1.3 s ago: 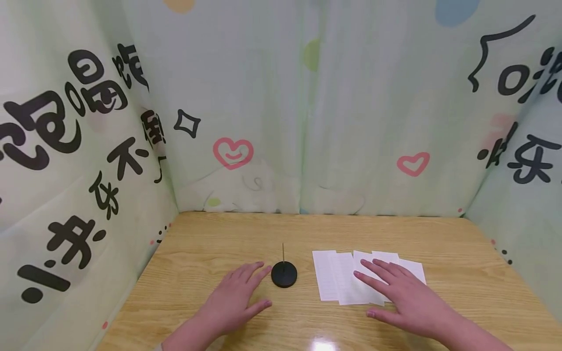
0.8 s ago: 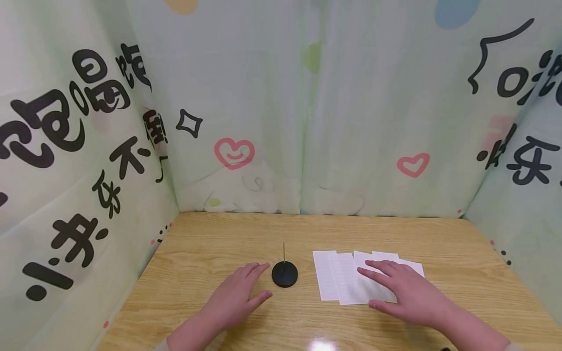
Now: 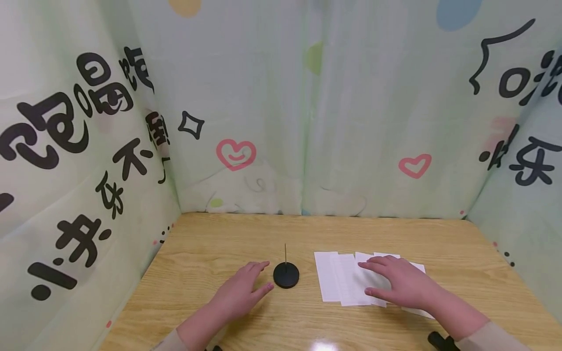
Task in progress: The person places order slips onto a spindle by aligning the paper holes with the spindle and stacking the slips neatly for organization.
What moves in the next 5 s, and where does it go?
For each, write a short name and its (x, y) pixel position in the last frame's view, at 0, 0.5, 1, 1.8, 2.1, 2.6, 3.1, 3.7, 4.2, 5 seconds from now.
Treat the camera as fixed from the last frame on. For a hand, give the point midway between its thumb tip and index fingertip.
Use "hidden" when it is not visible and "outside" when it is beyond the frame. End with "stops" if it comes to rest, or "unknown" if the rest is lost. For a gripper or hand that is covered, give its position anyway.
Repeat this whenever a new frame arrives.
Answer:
white lined order slip: (351, 280) (351, 280) (351, 280) (351, 280) (351, 280) (350, 277) (351, 278) (350, 278) (350, 274) (333, 271)
right hand: (368, 275) (363, 267) (360, 262) (353, 260) (353, 261) (353, 259) (355, 255) (358, 249) (361, 244) (345, 240)

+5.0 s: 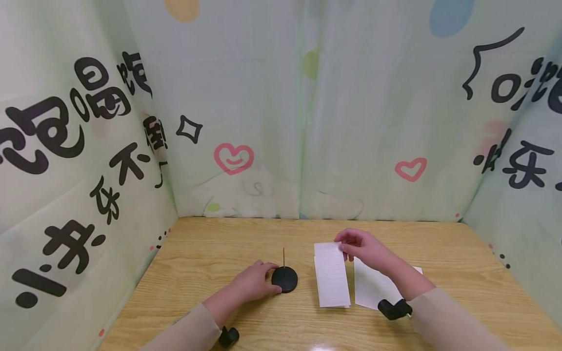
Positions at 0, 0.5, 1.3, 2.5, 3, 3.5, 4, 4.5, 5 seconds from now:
white lined order slip: (332, 275) (320, 274) (304, 274) (296, 272) (294, 272) (294, 269) (293, 269) stops
left hand: (288, 277) (288, 276) (287, 276) (287, 242) (290, 246) stops
right hand: (343, 244) (331, 241) (316, 241) (308, 239) (307, 238) (307, 237) (307, 238) stops

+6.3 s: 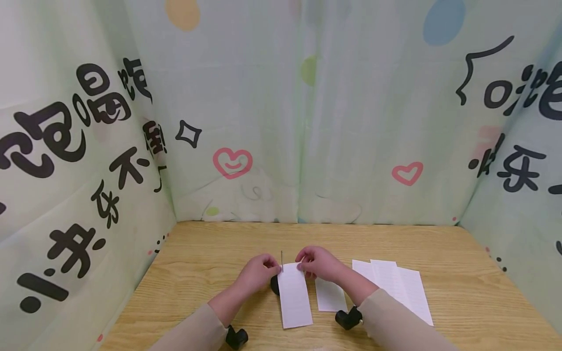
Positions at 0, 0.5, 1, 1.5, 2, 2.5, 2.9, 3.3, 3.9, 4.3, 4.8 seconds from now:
white lined order slip: (294, 295) (300, 303) (299, 304) (301, 304) (297, 306) (299, 318) stops
white lined order slip: (330, 293) (330, 293) (330, 293) (330, 293) (330, 293) (330, 293) (330, 293) (330, 286) (331, 287) (332, 284) (333, 283)
left hand: (287, 266) (288, 271) (288, 276) (288, 275) (285, 277) stops
right hand: (304, 263) (304, 269) (304, 274) (304, 274) (313, 270) (336, 263) (339, 267) (338, 268) (339, 270) (341, 259) (342, 255)

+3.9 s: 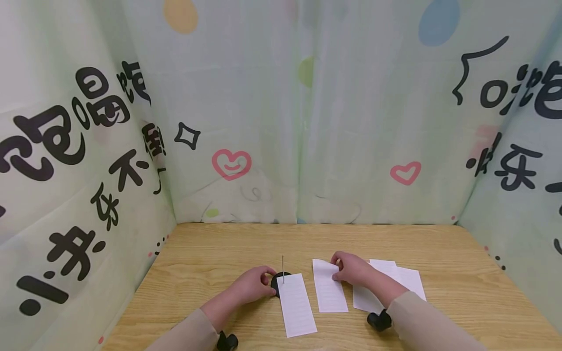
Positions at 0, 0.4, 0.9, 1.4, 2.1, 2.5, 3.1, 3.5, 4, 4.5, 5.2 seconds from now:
white lined order slip: (329, 286) (330, 283) (332, 281) (329, 275) (324, 274) (318, 275) (307, 278) (301, 280) (295, 281) stops
left hand: (284, 281) (284, 281) (284, 281) (284, 281) (285, 281) (285, 281) (284, 280) (279, 270) (277, 249) (289, 250) (291, 253)
right hand: (338, 270) (340, 259) (342, 255) (339, 246) (333, 242) (327, 241) (316, 243) (312, 244) (309, 244) (306, 247) (305, 248)

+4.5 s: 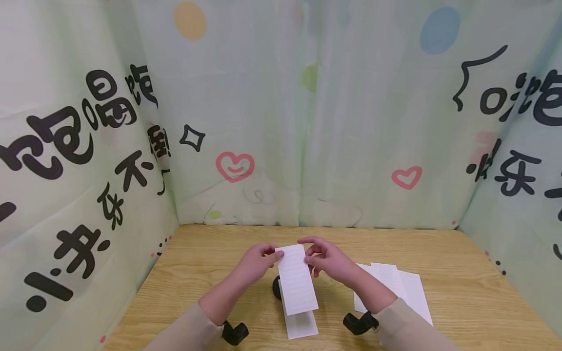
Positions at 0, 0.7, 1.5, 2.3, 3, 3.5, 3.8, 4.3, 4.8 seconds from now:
white lined order slip: (297, 279) (297, 280) (296, 280) (296, 282) (298, 288) (299, 292) (295, 296) (296, 300) (297, 303)
left hand: (291, 251) (292, 254) (290, 255) (290, 258) (289, 261) (289, 266) (289, 268) (289, 272) (290, 275)
right hand: (308, 248) (307, 250) (307, 249) (306, 252) (308, 258) (307, 263) (307, 265) (307, 268) (308, 272)

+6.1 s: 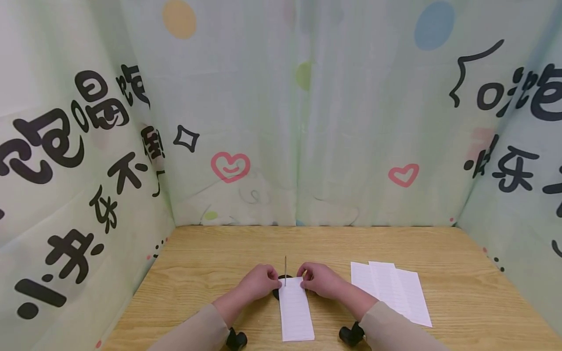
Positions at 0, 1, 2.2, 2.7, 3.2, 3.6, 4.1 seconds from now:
right hand: (306, 279) (319, 273) (381, 266) (396, 264) (394, 267) stops

